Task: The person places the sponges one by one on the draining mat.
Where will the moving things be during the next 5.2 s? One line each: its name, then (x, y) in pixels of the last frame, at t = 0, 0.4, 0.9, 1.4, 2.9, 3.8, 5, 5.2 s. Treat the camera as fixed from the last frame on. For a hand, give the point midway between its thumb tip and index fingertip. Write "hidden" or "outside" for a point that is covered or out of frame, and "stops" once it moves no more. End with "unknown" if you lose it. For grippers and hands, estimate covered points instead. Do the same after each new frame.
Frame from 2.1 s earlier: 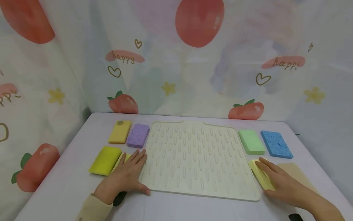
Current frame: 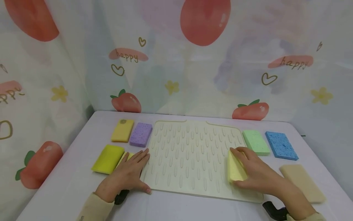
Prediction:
pale yellow sponge: (238, 166) (221, 163) (198, 163) (177, 166) (155, 168) stops
right hand: (236, 164) (220, 161) (198, 162) (176, 165) (156, 168) (187, 159) (243, 162) (255, 163)

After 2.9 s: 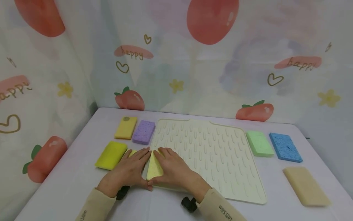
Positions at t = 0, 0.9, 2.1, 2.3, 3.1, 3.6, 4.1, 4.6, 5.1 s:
beige sponge: (306, 186) (306, 186) (306, 186) (306, 186) (306, 186) (305, 186) (302, 186) (299, 183) (287, 176)
right hand: (158, 166) (189, 158) (246, 163) (258, 164) (288, 172) (296, 180) (295, 178) (295, 174) (282, 165)

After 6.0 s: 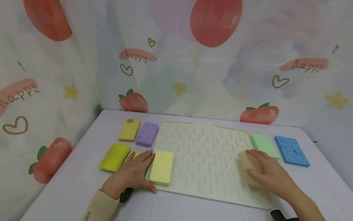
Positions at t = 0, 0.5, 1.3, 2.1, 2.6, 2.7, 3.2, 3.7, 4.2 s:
beige sponge: (252, 168) (238, 166) (226, 162) (217, 161) (213, 163) (213, 164) (204, 170) (195, 168) (187, 172)
right hand: (250, 160) (236, 158) (226, 155) (214, 164) (212, 167) (211, 168) (204, 169) (196, 169) (189, 173)

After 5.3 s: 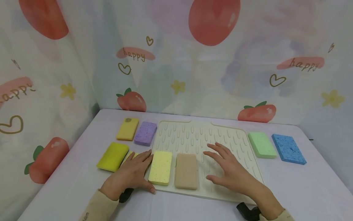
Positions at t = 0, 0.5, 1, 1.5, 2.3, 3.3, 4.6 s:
right hand: (211, 164) (240, 153) (257, 147) (261, 145) (261, 148) (260, 144) (260, 145)

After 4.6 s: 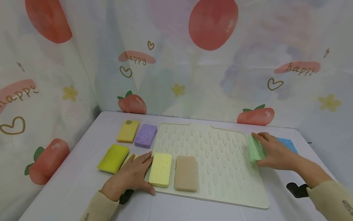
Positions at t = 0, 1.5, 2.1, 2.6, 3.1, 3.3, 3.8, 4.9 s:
light green sponge: (259, 149) (221, 173) (213, 175) stops
right hand: (258, 147) (220, 169) (212, 172) (211, 174) (213, 168) (219, 161) (236, 152) (271, 147)

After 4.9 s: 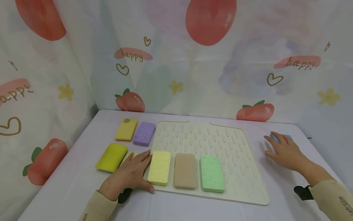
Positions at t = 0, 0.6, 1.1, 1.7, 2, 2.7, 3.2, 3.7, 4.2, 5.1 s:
blue sponge: (287, 148) (286, 147) (286, 147) (286, 147) (286, 146) (279, 147) (271, 150) (255, 157) (246, 166) (239, 176)
right hand: (271, 144) (278, 143) (282, 144) (283, 144) (284, 143) (279, 145) (271, 147) (256, 153) (247, 161) (236, 170)

